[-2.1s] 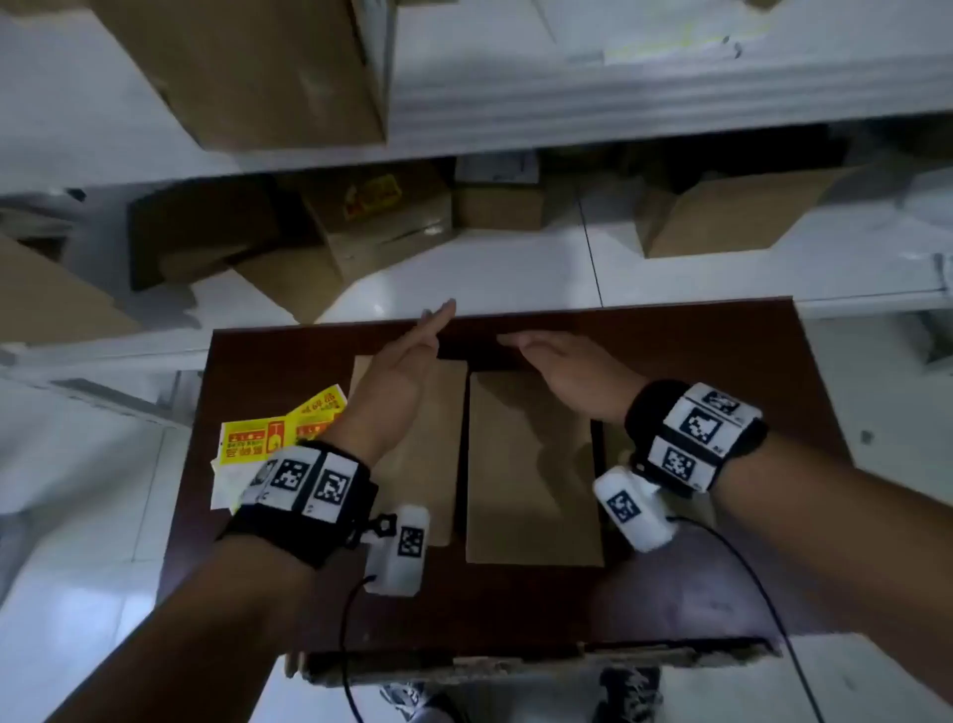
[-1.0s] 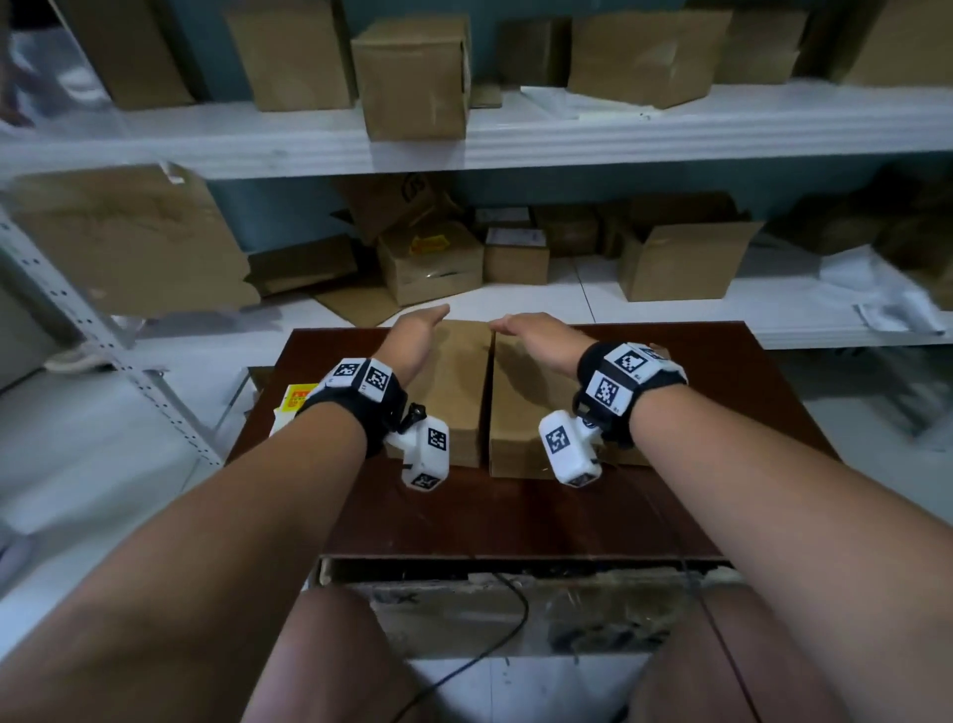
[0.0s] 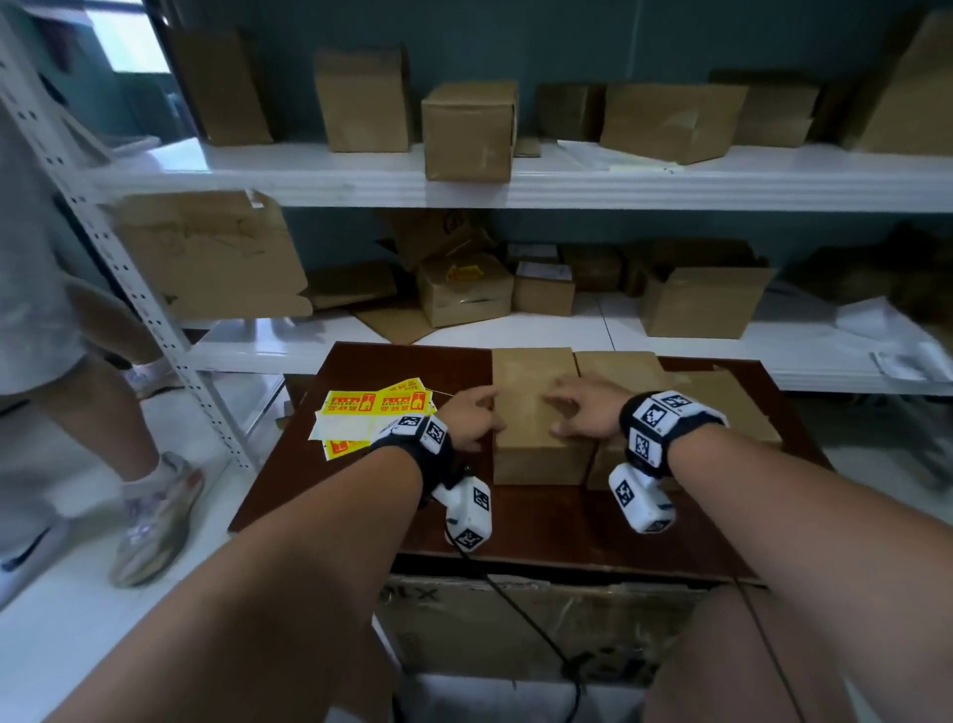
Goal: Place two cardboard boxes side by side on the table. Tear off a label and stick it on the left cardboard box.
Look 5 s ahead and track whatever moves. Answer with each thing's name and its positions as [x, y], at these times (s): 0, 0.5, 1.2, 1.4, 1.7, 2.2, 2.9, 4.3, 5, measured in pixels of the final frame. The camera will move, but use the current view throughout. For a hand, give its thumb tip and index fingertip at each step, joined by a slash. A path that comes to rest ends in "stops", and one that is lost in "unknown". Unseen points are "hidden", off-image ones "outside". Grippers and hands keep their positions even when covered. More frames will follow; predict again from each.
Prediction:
plain brown cardboard box: [538, 413] [495, 417] [488, 436] stops
half-used label backing sheet: [371, 414] [368, 414] [449, 333] [488, 328] [518, 326] [521, 332] [469, 335] stops
yellow and red fragile label: hidden hidden hidden hidden [556, 334] [559, 342] [485, 350] [494, 361] [493, 362]
left hand: [504, 420]/[500, 387] [434, 432]/[400, 391] [434, 340]/[441, 340] [467, 331]/[483, 318] [462, 322]/[462, 289] [464, 351]/[469, 347] [462, 345]/[468, 351] [484, 347]/[489, 353] [485, 348]/[490, 354]
right hand: [550, 426]/[545, 389] [499, 447]/[488, 405] [487, 437]/[484, 419] [554, 320]/[517, 362] [550, 335]/[546, 341] [551, 349]/[562, 356] [502, 342]/[498, 334] [490, 348]/[493, 350] [492, 348]/[493, 353]

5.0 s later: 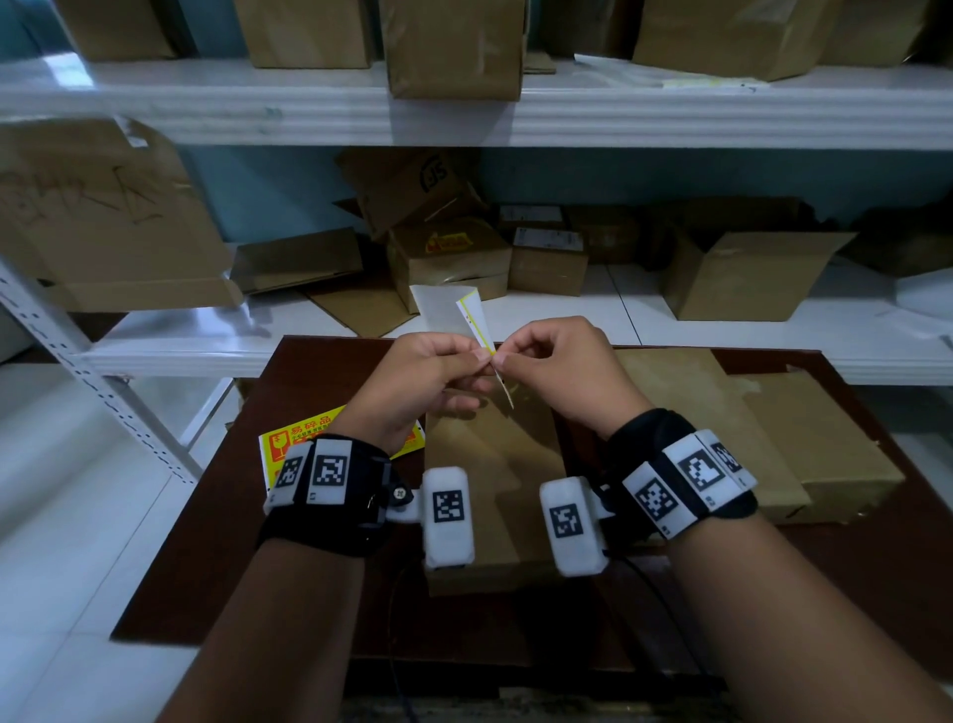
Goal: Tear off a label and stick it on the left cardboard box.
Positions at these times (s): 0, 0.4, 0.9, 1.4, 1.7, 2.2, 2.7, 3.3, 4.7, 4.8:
half-used label backing sheet: [463, 326] [462, 323] [478, 323] [484, 325] [487, 326] [487, 325] [477, 324] [469, 325] stops
yellow and red fragile label: [499, 376] [499, 377] [498, 373] [495, 371] [492, 367] [488, 364] [495, 355] [506, 357] [515, 355] [515, 353]
left hand: [486, 355]/[494, 364] [488, 355]/[497, 362] [488, 352]/[491, 361] [503, 362]/[495, 368] [495, 358]/[494, 375] [486, 358]/[491, 372] [483, 346]/[483, 367] [462, 343]/[467, 359] stops
right hand: [496, 354]/[499, 363] [501, 352]/[500, 366] [509, 348]/[507, 364] [505, 350]/[500, 359] [505, 349]/[501, 358] [480, 355]/[495, 372] [491, 354]/[504, 371] [511, 354]/[509, 362] [534, 352]/[522, 357] [535, 351]/[526, 356]

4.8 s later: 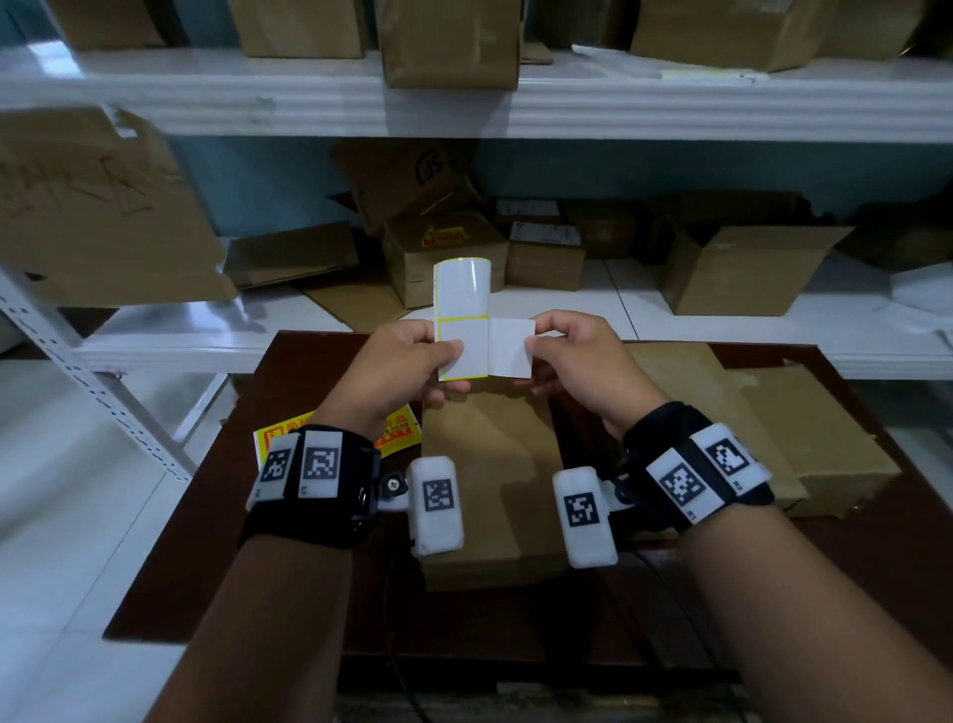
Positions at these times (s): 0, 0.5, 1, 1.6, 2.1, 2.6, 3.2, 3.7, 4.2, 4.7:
half-used label backing sheet: [462, 318] [454, 317] [444, 316] [436, 314] [420, 311] [396, 374] stops
yellow and red fragile label: [512, 347] [512, 345] [518, 342] [524, 340] [523, 339] [504, 351] [502, 353] [497, 345] [489, 337] [488, 331]
left hand: [458, 343]/[463, 351] [445, 342]/[453, 348] [426, 338]/[435, 339] [409, 335]/[422, 328] [392, 336]/[401, 336] [362, 398]/[352, 418] [486, 343]/[496, 340] [498, 338]/[492, 326] [458, 314]/[466, 313] [450, 314]/[457, 312]
right hand: [532, 346]/[523, 350] [536, 342]/[525, 347] [547, 336]/[538, 344] [561, 331]/[549, 337] [563, 334]/[551, 338] [543, 346]/[532, 354] [523, 347]/[522, 346] [503, 331]/[488, 340] [522, 332]/[526, 313] [523, 338]/[531, 334]

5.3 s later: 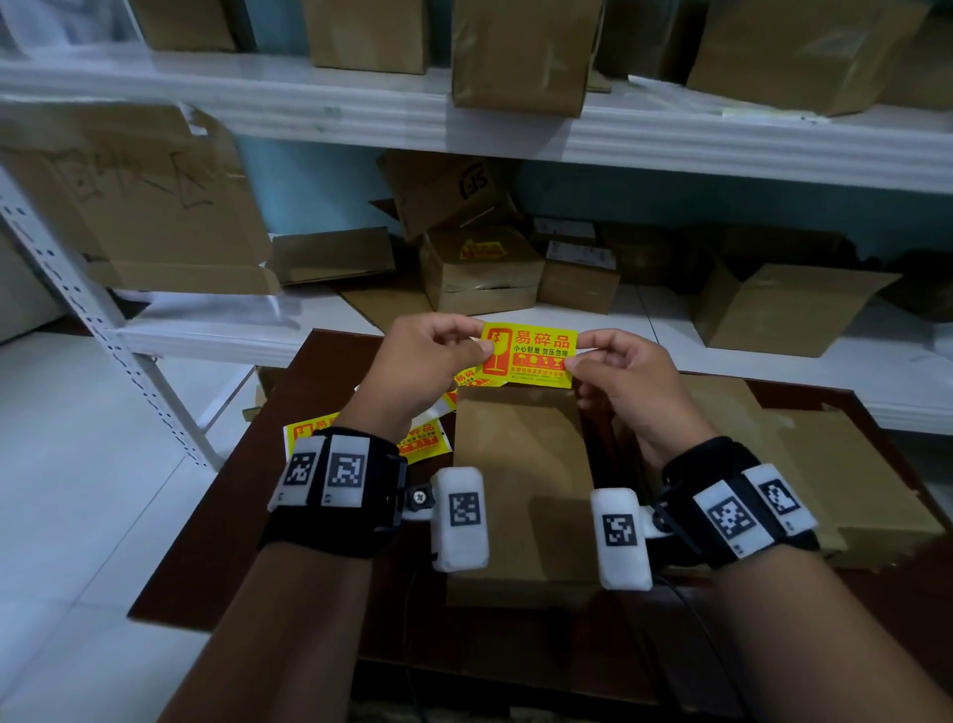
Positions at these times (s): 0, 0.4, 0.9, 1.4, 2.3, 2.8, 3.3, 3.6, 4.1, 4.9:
yellow and red fragile label: [529, 355] [522, 361] [523, 374] [522, 393] [513, 424] [524, 415] [550, 364] [538, 368] [521, 378] [511, 419]
left hand: [489, 340]/[487, 327] [481, 352]/[479, 335] [488, 364]/[471, 334] [490, 388]/[476, 376] [487, 413]/[473, 398] [515, 405]/[494, 388] [512, 364]/[478, 356] [502, 363]/[467, 355] [485, 374]/[452, 365] [478, 415]/[450, 397]
right hand: [567, 362]/[571, 347] [560, 367]/[568, 355] [561, 379]/[581, 369] [558, 395]/[578, 383] [555, 426]/[566, 404] [548, 419]/[554, 408] [557, 442]/[550, 418] [576, 355]/[552, 383] [554, 384]/[557, 390] [541, 424]/[558, 400]

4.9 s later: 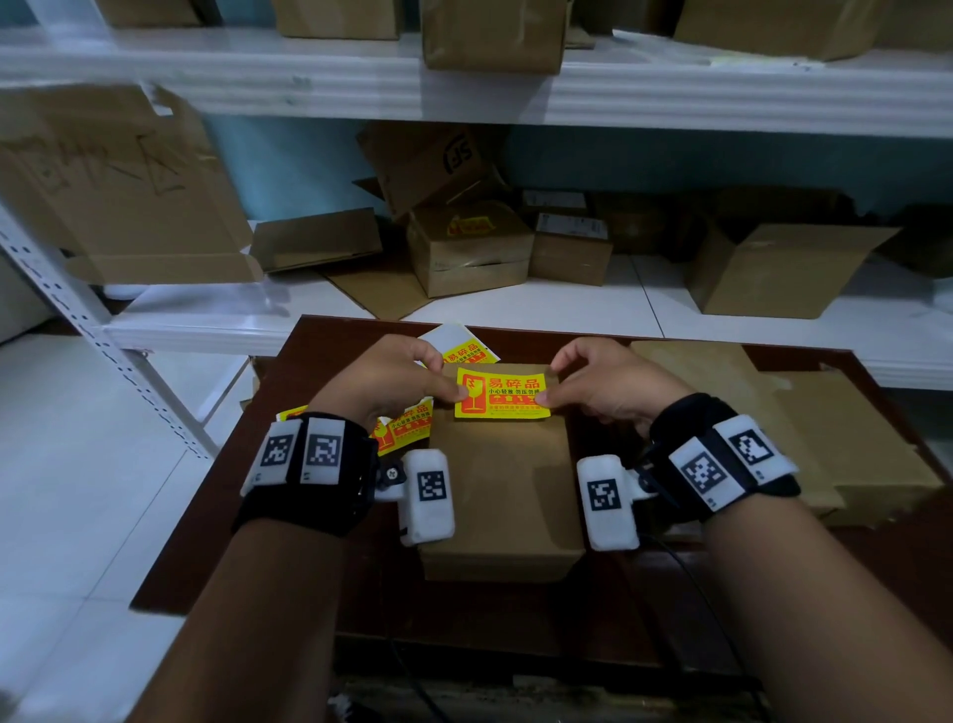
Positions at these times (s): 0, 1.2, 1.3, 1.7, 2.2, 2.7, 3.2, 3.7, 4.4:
plain brown cardboard box: [502, 470] [502, 470] [502, 470] [502, 470] [521, 446] [530, 355] [554, 358] stops
yellow and red fragile label: [502, 394] [499, 408] [499, 408] [500, 409] [514, 387] [513, 325] [538, 325] stops
left hand: [468, 391]/[438, 374] [465, 414]/[444, 391] [465, 413]/[441, 390] [469, 407]/[430, 397] [477, 367]/[478, 379] [511, 331]/[465, 287] [503, 319]/[488, 301] [520, 328]/[487, 305] [491, 348]/[504, 305]
right hand: [533, 397]/[550, 373] [529, 418]/[547, 387] [529, 419]/[548, 389] [529, 417]/[549, 385] [541, 398]/[551, 391] [553, 331]/[560, 309] [539, 335]/[574, 303] [585, 321]/[576, 300] [566, 326]/[566, 297]

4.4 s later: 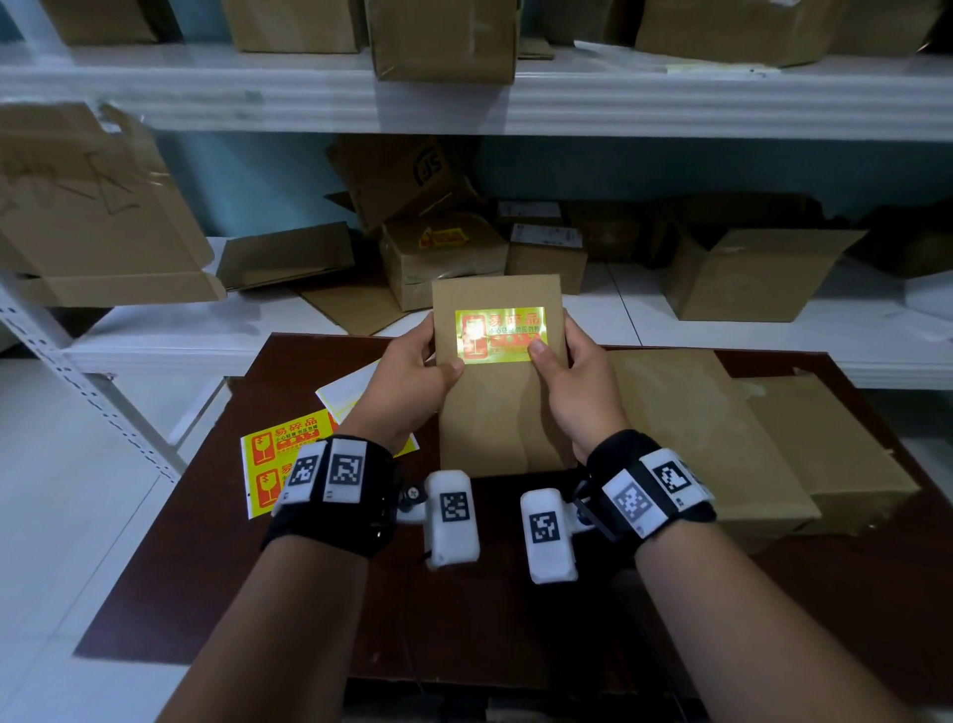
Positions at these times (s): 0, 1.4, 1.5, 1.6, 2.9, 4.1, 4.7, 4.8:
left hand: [458, 363]/[470, 318] [463, 314]/[430, 330] [440, 312]/[428, 339] [430, 311]/[431, 345] [448, 330]/[454, 345] [456, 307]/[447, 340] [465, 357]/[461, 324] [451, 369]/[465, 328]
right hand: [534, 338]/[534, 308] [513, 352]/[521, 313] [516, 351]/[521, 314] [518, 349]/[521, 317] [517, 328]/[524, 336] [540, 323]/[524, 322] [536, 333]/[533, 316] [539, 333]/[534, 319]

